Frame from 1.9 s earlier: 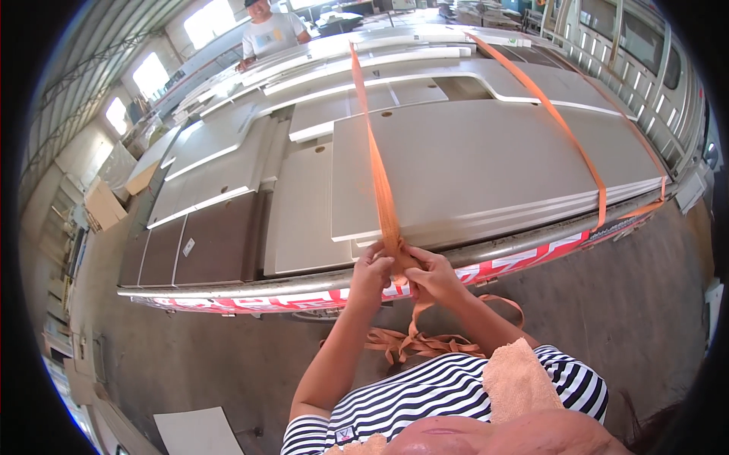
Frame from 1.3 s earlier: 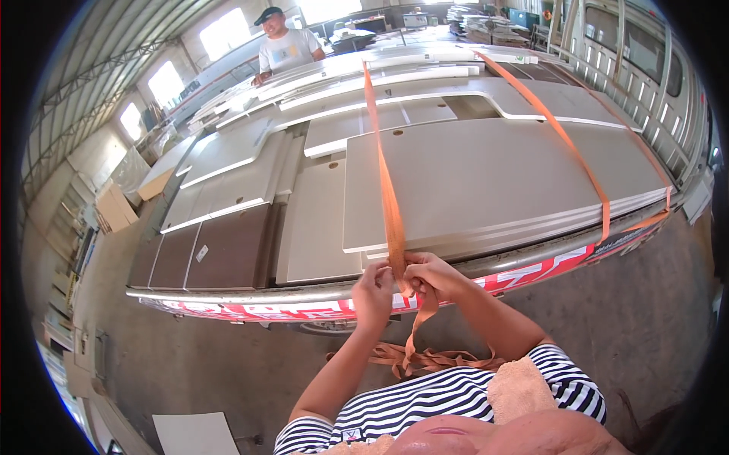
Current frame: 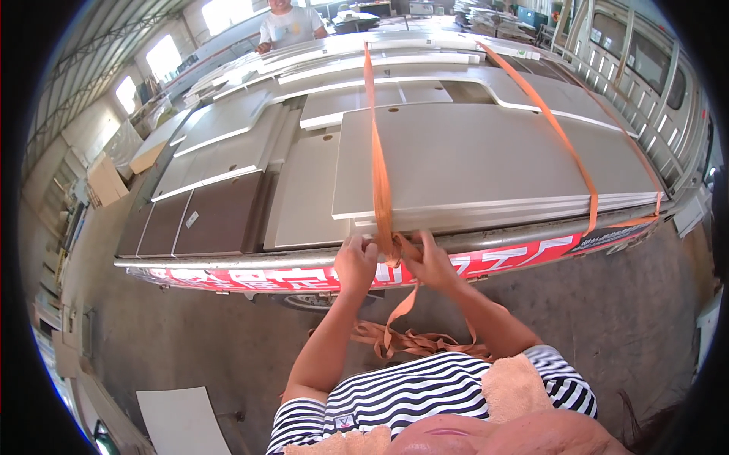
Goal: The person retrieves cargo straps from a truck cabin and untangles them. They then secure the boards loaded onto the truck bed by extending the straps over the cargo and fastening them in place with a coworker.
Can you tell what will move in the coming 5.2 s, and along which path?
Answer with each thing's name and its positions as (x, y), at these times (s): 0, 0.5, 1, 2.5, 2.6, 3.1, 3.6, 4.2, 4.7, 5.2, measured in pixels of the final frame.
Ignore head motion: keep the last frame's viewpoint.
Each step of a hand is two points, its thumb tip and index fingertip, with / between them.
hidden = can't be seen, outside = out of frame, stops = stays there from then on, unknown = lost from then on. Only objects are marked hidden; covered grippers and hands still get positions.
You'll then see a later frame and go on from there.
long orange cargo strap: (390, 250) (387, 244) (387, 249) (391, 258) (391, 257) (414, 329) (309, 362) (231, 280) (197, 285) (217, 276)
left hand: (370, 244)/(366, 246) (362, 240)/(355, 242) (357, 267)/(357, 264) (383, 262)/(391, 249) (385, 263)/(394, 250) (416, 318)/(423, 331) (285, 406)/(288, 399) (223, 285)/(226, 289) (192, 283)/(195, 296) (203, 294)/(198, 281)
right hand: (411, 249)/(412, 245) (397, 265)/(397, 261) (396, 266)/(390, 283) (421, 278)/(427, 282) (426, 289)/(429, 305) (428, 355)/(429, 375) (309, 337)/(304, 348) (242, 277)/(242, 273) (208, 274)/(203, 278) (215, 277)/(220, 284)

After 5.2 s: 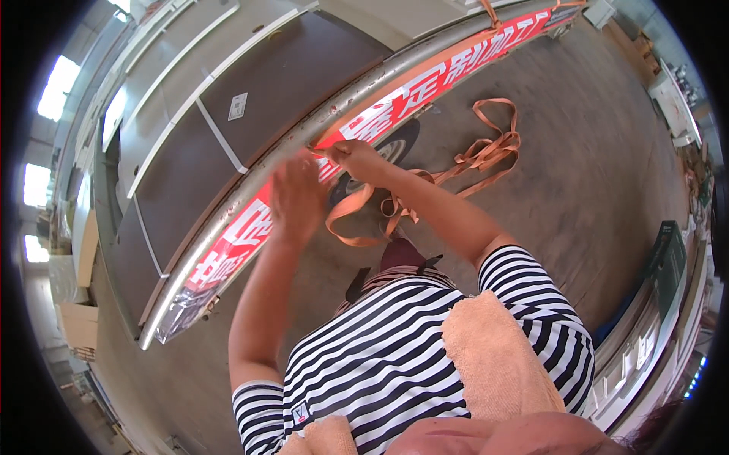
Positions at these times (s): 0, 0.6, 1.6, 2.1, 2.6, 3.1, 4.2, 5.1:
long orange cargo strap: (323, 150) (326, 151) (318, 144) (209, 187) (234, 185) (211, 268) outside (238, 92)
left hand: (329, 183)/(314, 166) (304, 150)/(298, 123) (176, 190)/(173, 195) (192, 154)/(199, 138) (115, 179)/(118, 153) (121, 180)/(135, 181) (225, 26)/(217, 11) (214, 55)/(215, 72)
right hand: (324, 151)/(332, 159) (328, 148)/(320, 154) (574, 126)/(575, 121) (314, 18)/(264, 5) (565, 19)/(564, 24) outside (664, 122)/(679, 115) (226, 37)/(219, 24)

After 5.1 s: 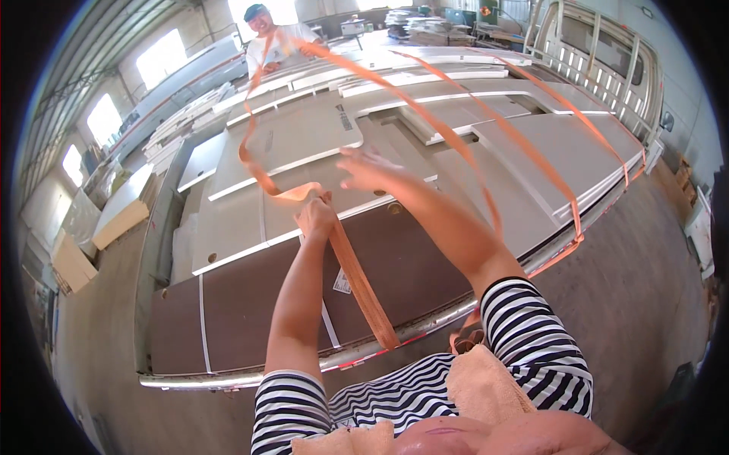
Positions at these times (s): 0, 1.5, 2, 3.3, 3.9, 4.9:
long orange cargo strap: (339, 241) (351, 260) (356, 267) (358, 272) (423, 409) (234, 370)
left hand: (328, 191)/(322, 206) (334, 191)/(329, 205) (334, 189)/(328, 200) (329, 189)/(311, 189) (390, 444)/(400, 427) outside
right hand: (348, 182)/(343, 160) (454, 330)/(452, 332) (442, 372)/(434, 377) (464, 406)/(455, 406) (468, 362)/(451, 336) (190, 312)/(191, 310)

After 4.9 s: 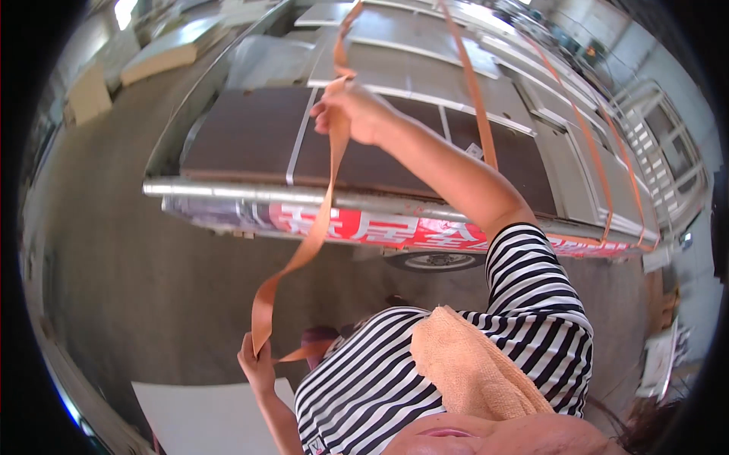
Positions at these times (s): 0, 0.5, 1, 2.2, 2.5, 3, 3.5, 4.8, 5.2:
long orange cargo strap: (333, 182) (298, 149) (299, 207) (232, 178) (242, 185) (266, 198) (261, 195) (270, 223) (268, 213)
left hand: (264, 340)/(264, 339) (198, 283)/(199, 280) (219, 306)/(222, 305) (211, 252)/(215, 238) (215, 253)/(221, 239) (225, 262)/(232, 247) (221, 262)/(225, 254) (242, 242)/(257, 236) (264, 226)/(268, 235)
right hand: (323, 98)/(325, 98) (300, 88)/(301, 87) (274, 128)/(277, 122) (202, 203)/(223, 176) (214, 209)/(231, 182) (235, 216)/(251, 198) (243, 202)/(251, 191) (265, 244)/(270, 246) (263, 246)/(268, 239)

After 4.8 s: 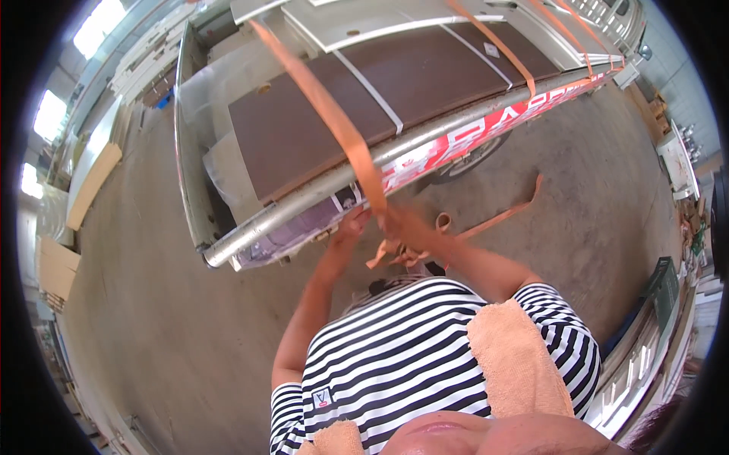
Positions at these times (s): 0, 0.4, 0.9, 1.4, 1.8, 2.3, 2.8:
long orange cargo strap: (372, 193) (363, 187) (355, 169) (360, 171) (360, 177) (348, 196) (368, 169)
left hand: (362, 228)/(366, 215) (368, 201)/(374, 207) (353, 189)/(358, 197) (355, 198)/(354, 188) (350, 192)/(351, 186) (349, 222)/(350, 220) (346, 189)/(342, 185)
right hand: (381, 215)/(382, 215) (383, 217)/(379, 209) (363, 183)/(367, 181) (368, 187)/(370, 184) (353, 213)/(355, 212) (349, 213)/(350, 206) (375, 179)/(382, 179)

